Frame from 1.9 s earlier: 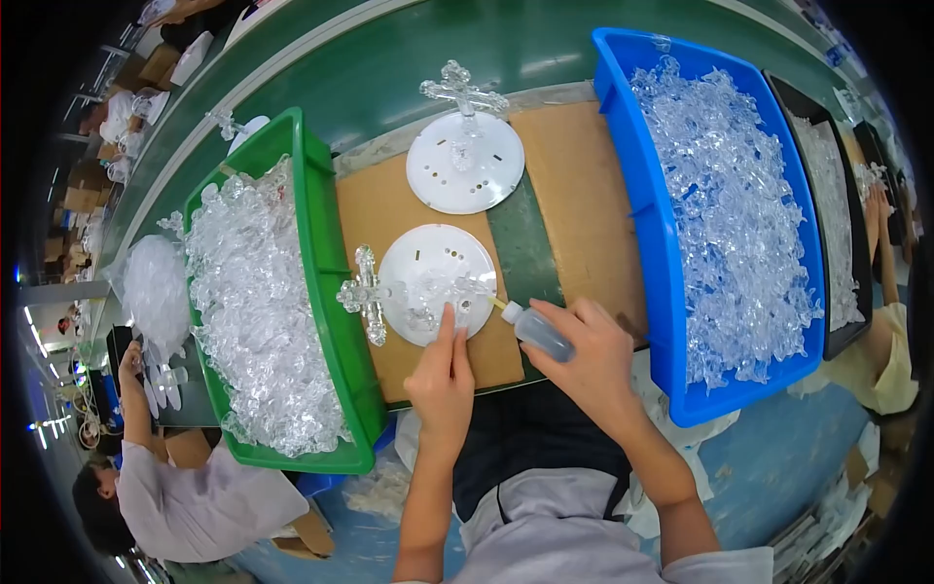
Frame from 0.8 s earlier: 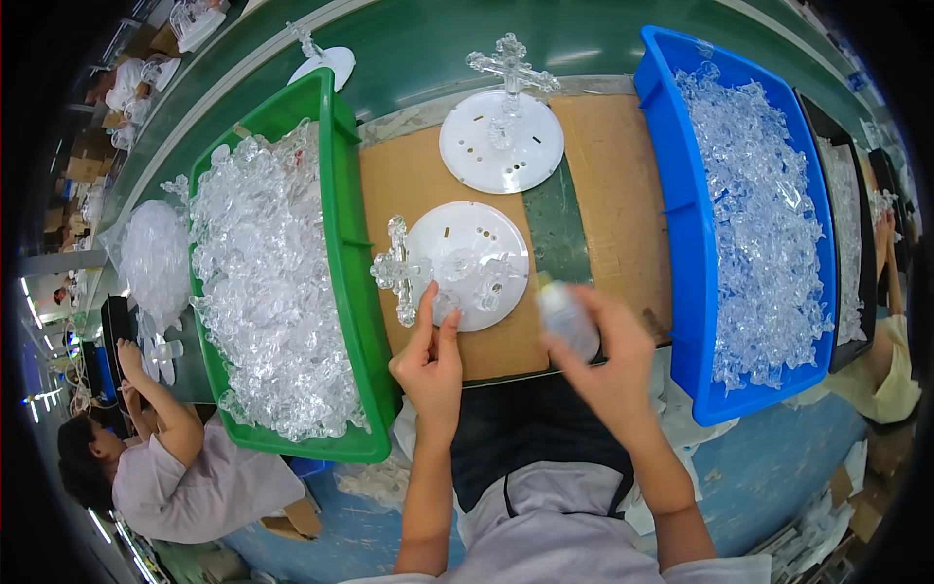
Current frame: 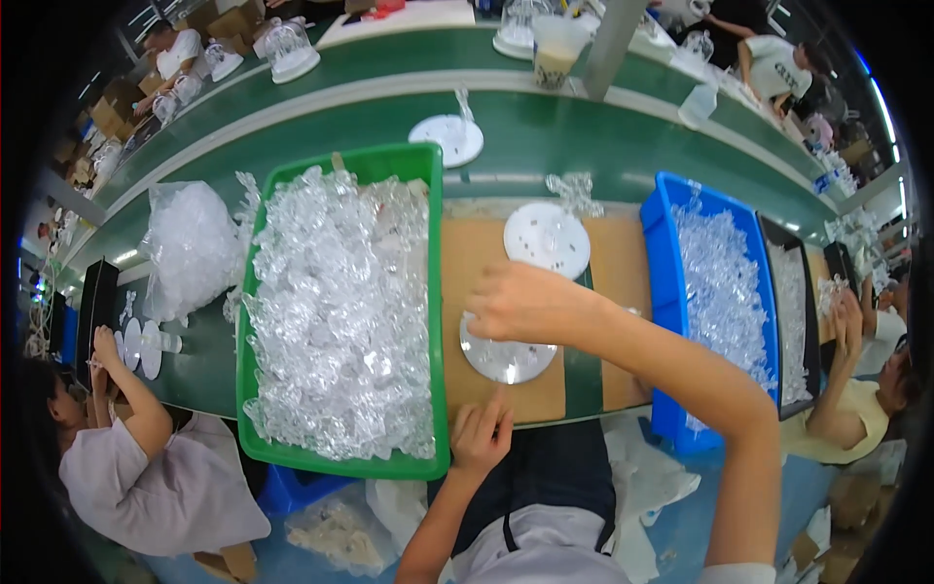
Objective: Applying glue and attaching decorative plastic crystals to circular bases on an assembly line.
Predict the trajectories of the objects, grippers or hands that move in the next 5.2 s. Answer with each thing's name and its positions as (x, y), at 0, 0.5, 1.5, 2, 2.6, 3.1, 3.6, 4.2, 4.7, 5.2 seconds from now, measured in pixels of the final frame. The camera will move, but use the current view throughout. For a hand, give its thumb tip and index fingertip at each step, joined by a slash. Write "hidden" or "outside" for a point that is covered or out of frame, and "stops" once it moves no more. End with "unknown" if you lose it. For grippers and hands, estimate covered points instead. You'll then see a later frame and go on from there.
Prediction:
white round base with clear cross: (508, 337) (586, 134) (759, 209) stops
white round base with clear cross: (445, 140) (445, 140) (498, 359) (493, 374) (504, 367) (514, 358) stops
clear plastic crystal figurine: hidden hidden hidden (435, 252) (533, 379) (512, 379) stops
left hand: (503, 406)/(499, 385) (499, 406)/(489, 381) (522, 415)/(517, 378) (531, 431)/(516, 395) (506, 414)/(496, 387) (539, 425)/(529, 400) (538, 427)/(527, 399) (536, 432)/(524, 395) (523, 428)/(519, 393) (523, 429)/(521, 395)
right hand: (508, 322)/(496, 323) (614, 111)/(609, 96) (462, 265)/(434, 250) (469, 260)/(440, 249) (534, 386)/(532, 362) (516, 389)/(526, 365) (513, 388)/(528, 373) (699, 331)/(698, 308) (692, 339)/(683, 318) (718, 332)/(718, 328)

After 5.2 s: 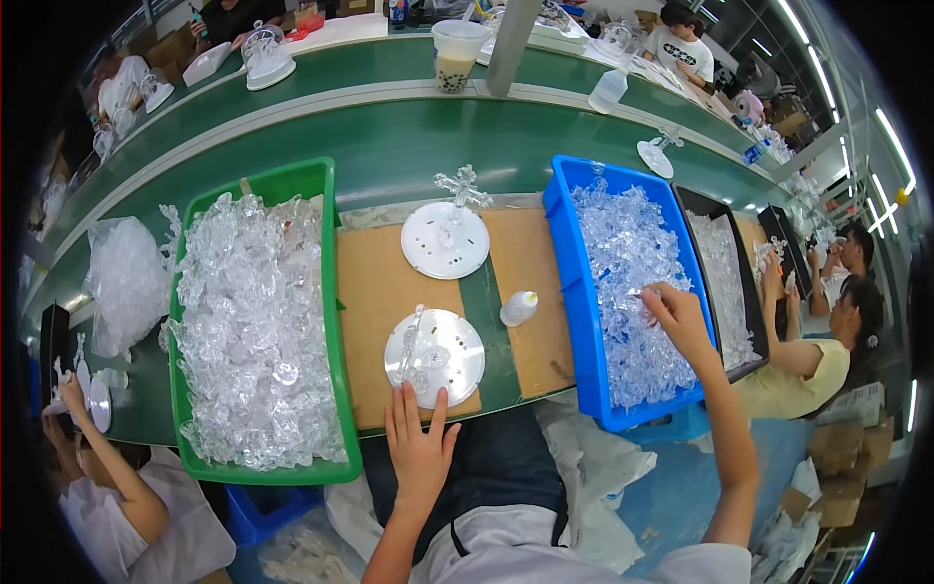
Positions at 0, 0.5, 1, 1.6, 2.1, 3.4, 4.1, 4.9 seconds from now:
glue squeeze bottle with yellow nozzle: (518, 308) (518, 308) (518, 308) (518, 308) (518, 308) (490, 430) (499, 418) (492, 423)
small clear plastic crystal ornament: (636, 302) (459, 371) (454, 377) (449, 383) (449, 378) (456, 370) stops
left hand: (453, 426)/(444, 391) (451, 424)/(440, 393) (438, 423)/(430, 397) (435, 427)/(429, 399) (442, 405)/(432, 377) (435, 404)/(427, 380) unknown
right hand: (642, 304)/(644, 301) (475, 383)/(467, 364) (475, 373)/(463, 365) (465, 382)/(455, 379) (464, 378)/(457, 373) (489, 449)/(488, 415) (495, 435)/(500, 401) (490, 437)/(495, 406)

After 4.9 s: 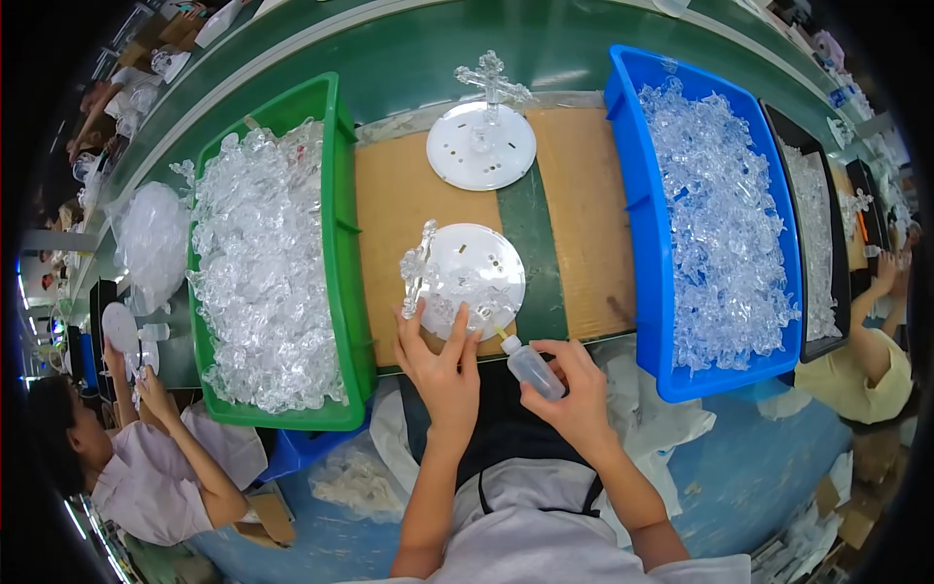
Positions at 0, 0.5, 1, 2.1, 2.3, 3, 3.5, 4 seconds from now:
glue squeeze bottle with yellow nozzle: (533, 369) (504, 376) (500, 376) (526, 275) (531, 250) stops
white round base with clear cross: (467, 282) (467, 282) (467, 282) (442, 277) (415, 26) (442, 32) stops
white round base with clear cross: (480, 145) (480, 145) (480, 145) (480, 145) (480, 145) (466, 188) (456, 241) (411, 258)
clear plastic crystal figurine: hidden hidden hidden hidden hidden hidden (316, 157) (425, 366)
left hand: (469, 339)/(461, 311) (452, 323)/(436, 293) (454, 324)/(435, 293) (451, 364)/(434, 343) (445, 364)/(426, 342) (466, 356)/(450, 324) (484, 323)/(462, 282) (437, 348)/(466, 326)
right hand: (530, 385)/(539, 348) (503, 390)/(510, 356) (499, 389)/(506, 354) (486, 244)/(449, 252) outside (489, 144)/(460, 120) (334, 165)/(344, 138) (459, 376)/(417, 360)

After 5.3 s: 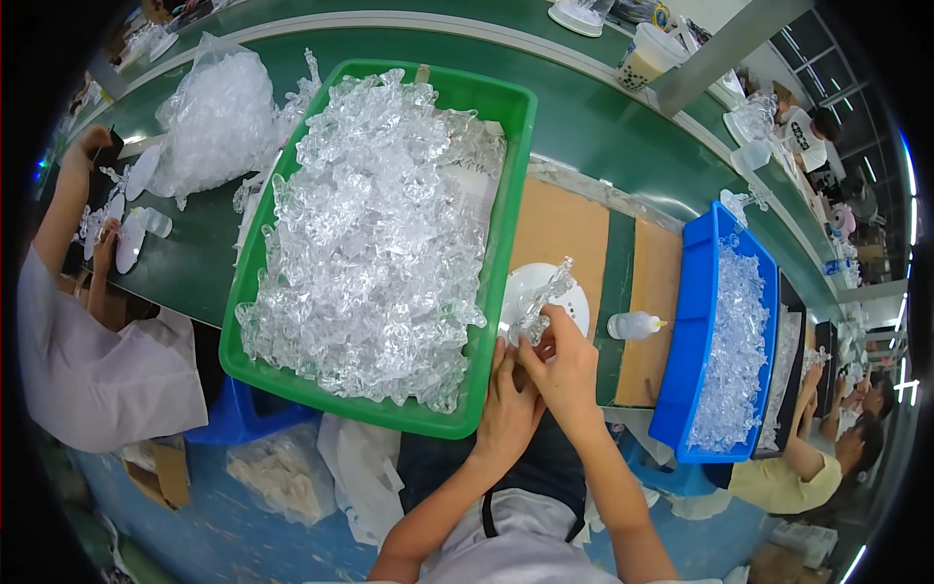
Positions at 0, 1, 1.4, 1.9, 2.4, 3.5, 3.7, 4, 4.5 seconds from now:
glue squeeze bottle with yellow nozzle: (633, 326) (633, 326) (633, 326) (633, 326) (633, 326) (633, 326) (633, 326) (616, 374) (584, 398)
small clear plastic crystal ornament: hidden hidden hidden (713, 354) (671, 408) (559, 341) stops
left hand: (543, 390)/(534, 353) (533, 393)/(532, 361) (529, 398)/(521, 356) (526, 392)/(524, 355) (541, 412)/(539, 373) (526, 367)/(534, 335) (520, 362)/(529, 334) (511, 361)/(523, 333) (506, 362)/(519, 334)
right hand: (524, 339)/(543, 316) (530, 338)/(549, 328) (687, 351)/(691, 323) (710, 361)/(712, 344) (655, 423)/(673, 397) (554, 353)/(574, 358) (603, 352)/(639, 342) (586, 383)/(612, 358) (553, 413)/(568, 386)

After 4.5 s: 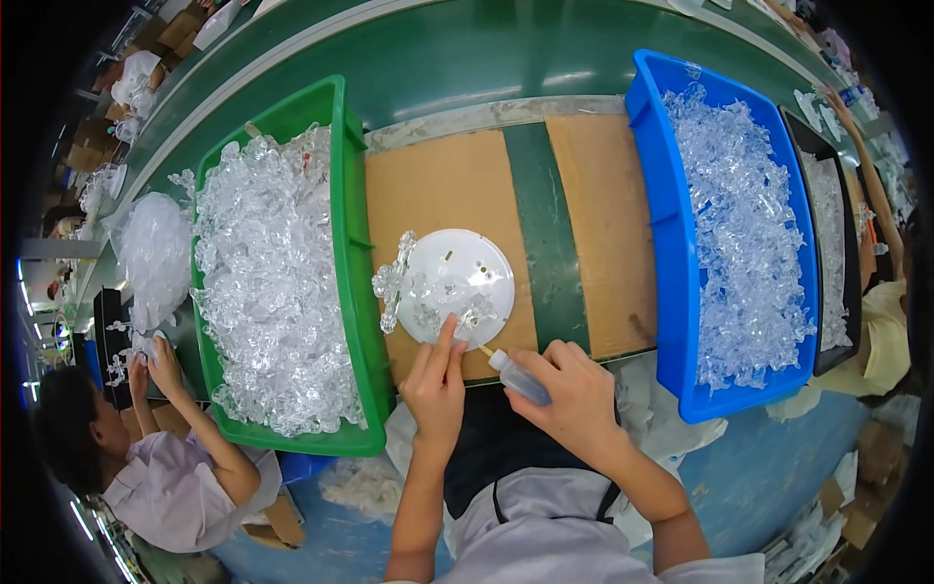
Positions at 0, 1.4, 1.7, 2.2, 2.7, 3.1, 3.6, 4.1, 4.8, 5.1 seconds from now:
glue squeeze bottle with yellow nozzle: (520, 378) (538, 372) (518, 386) (482, 377) (584, 284) (609, 242) (594, 250) stops
left hand: (455, 347)/(451, 316) (462, 348)/(456, 313) (444, 357)/(416, 328) (429, 326)/(414, 301) (437, 327)/(421, 301) (457, 365)/(432, 341) (487, 368)/(463, 339) stops
right hand: (517, 391)/(519, 358) (528, 382)/(538, 349) (507, 395)/(518, 362) (476, 387)/(485, 357) (575, 298)/(611, 261) (592, 272)/(637, 224) (448, 315)/(455, 294) (446, 312)/(458, 300) (438, 278)/(406, 274) (436, 292)/(404, 274)

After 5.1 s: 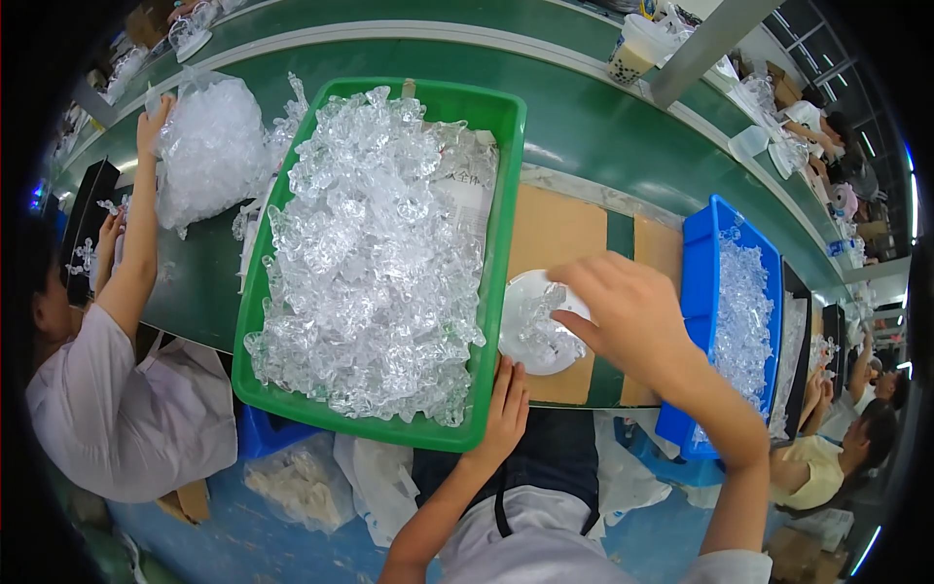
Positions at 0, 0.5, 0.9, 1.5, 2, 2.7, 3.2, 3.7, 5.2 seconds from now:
white round base with clear cross: (543, 321) (543, 321) (543, 321) (543, 321) (586, 137) (664, 142) stops
white round base with clear cross: hidden hidden hidden hidden (285, 79) (285, 79) (285, 79) (347, 70) (539, 304)
left hand: (526, 394)/(522, 365) (529, 396)/(524, 367) (529, 397)/(523, 367) (533, 393)/(525, 361) (533, 398)/(530, 363) (528, 397)/(512, 356) (534, 412)/(514, 371) (530, 426)/(517, 390) (550, 387)/(544, 349)
right hand: (568, 318)/(557, 295) (546, 341)/(556, 335) (540, 341)/(548, 338) (566, 304)/(566, 281) (623, 113)/(610, 84) (764, 312)/(761, 296) (626, 121)/(611, 101) (332, 71)/(334, 57) (696, 242)/(678, 210)

